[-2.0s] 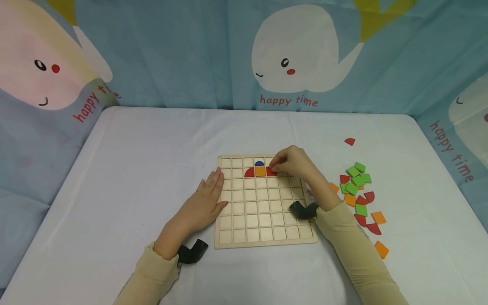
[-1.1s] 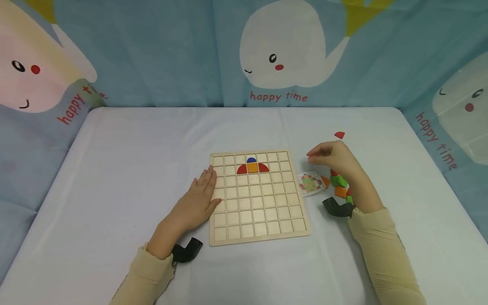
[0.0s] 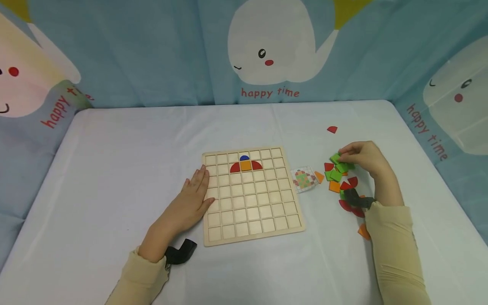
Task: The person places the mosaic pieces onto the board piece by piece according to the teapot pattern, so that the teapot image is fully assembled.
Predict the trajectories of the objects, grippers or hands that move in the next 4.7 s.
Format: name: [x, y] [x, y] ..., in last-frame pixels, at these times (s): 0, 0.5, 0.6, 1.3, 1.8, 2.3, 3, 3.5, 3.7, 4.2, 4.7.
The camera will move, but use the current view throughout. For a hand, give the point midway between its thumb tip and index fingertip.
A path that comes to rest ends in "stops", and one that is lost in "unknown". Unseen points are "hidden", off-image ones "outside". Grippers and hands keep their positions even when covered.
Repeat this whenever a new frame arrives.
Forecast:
green square tile: [336, 158] [334, 158] [335, 158] [335, 155] [331, 152] [324, 151] [298, 154] [284, 154] [279, 156] [263, 160] [247, 166]
right hand: [336, 156] [333, 159] [333, 159] [334, 153] [331, 151] [324, 151] [298, 155] [282, 155] [277, 157] [261, 161] [244, 167]

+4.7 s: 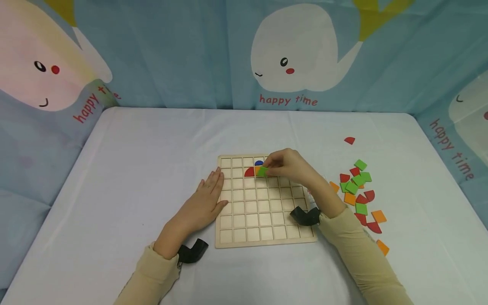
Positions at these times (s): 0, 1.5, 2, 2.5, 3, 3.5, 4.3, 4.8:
green square tile: [262, 171] [251, 182] stops
right hand: [260, 171] [246, 181] [244, 182] [246, 181] [247, 180] [265, 173] [314, 169] [339, 172]

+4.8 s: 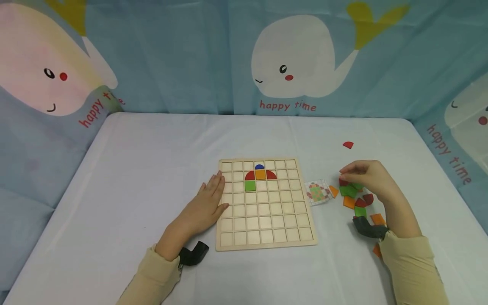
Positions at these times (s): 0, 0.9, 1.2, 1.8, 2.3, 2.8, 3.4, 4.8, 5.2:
green square tile: [357, 183] [357, 183] [357, 183] [356, 182] [357, 182] [357, 181] [354, 182] [352, 178] [333, 172]
right hand: [338, 176] [354, 175] [359, 175] [354, 183] [357, 181] [356, 183] [353, 184] [348, 178] [331, 174]

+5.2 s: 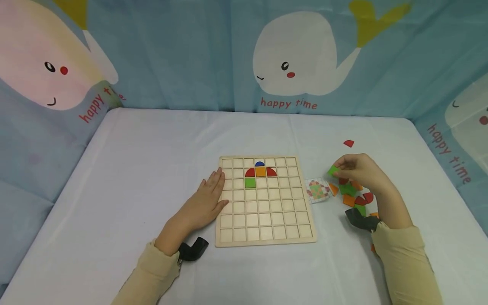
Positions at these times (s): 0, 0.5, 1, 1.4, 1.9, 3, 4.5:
green square tile: [333, 170] [314, 168] [294, 169] [275, 172] [264, 177] [262, 182] [262, 182]
right hand: [331, 173] [312, 170] [291, 169] [272, 173] [261, 177] [258, 180] [285, 172]

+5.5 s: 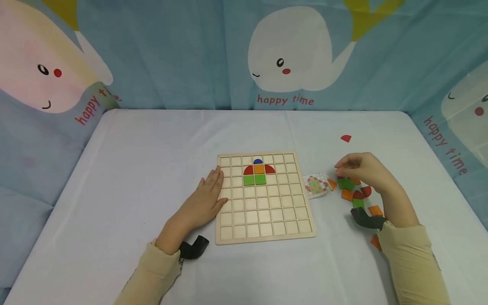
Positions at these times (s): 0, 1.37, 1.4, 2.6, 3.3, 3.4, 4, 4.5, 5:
green square tile: [348, 184] [347, 183] [347, 183] [346, 182] [346, 177] [346, 176] [343, 173] [338, 172] [330, 171]
right hand: [333, 171] [346, 180] [346, 181] [347, 185] [347, 179] [346, 178] [342, 174] [337, 172] [329, 171]

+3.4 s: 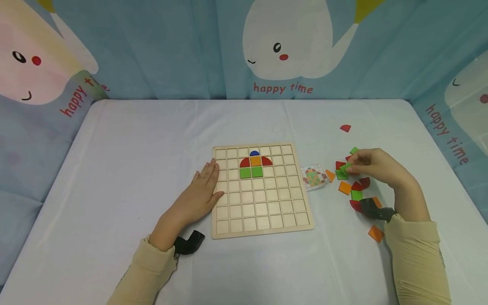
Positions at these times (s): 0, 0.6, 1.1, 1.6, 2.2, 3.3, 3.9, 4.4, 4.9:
green square tile: [345, 169] [342, 166] [337, 164] [329, 164] [297, 164] [269, 171] stops
right hand: [345, 170] [341, 167] [336, 165] [328, 164] [296, 165] [265, 169] [264, 170] [266, 168] [281, 161]

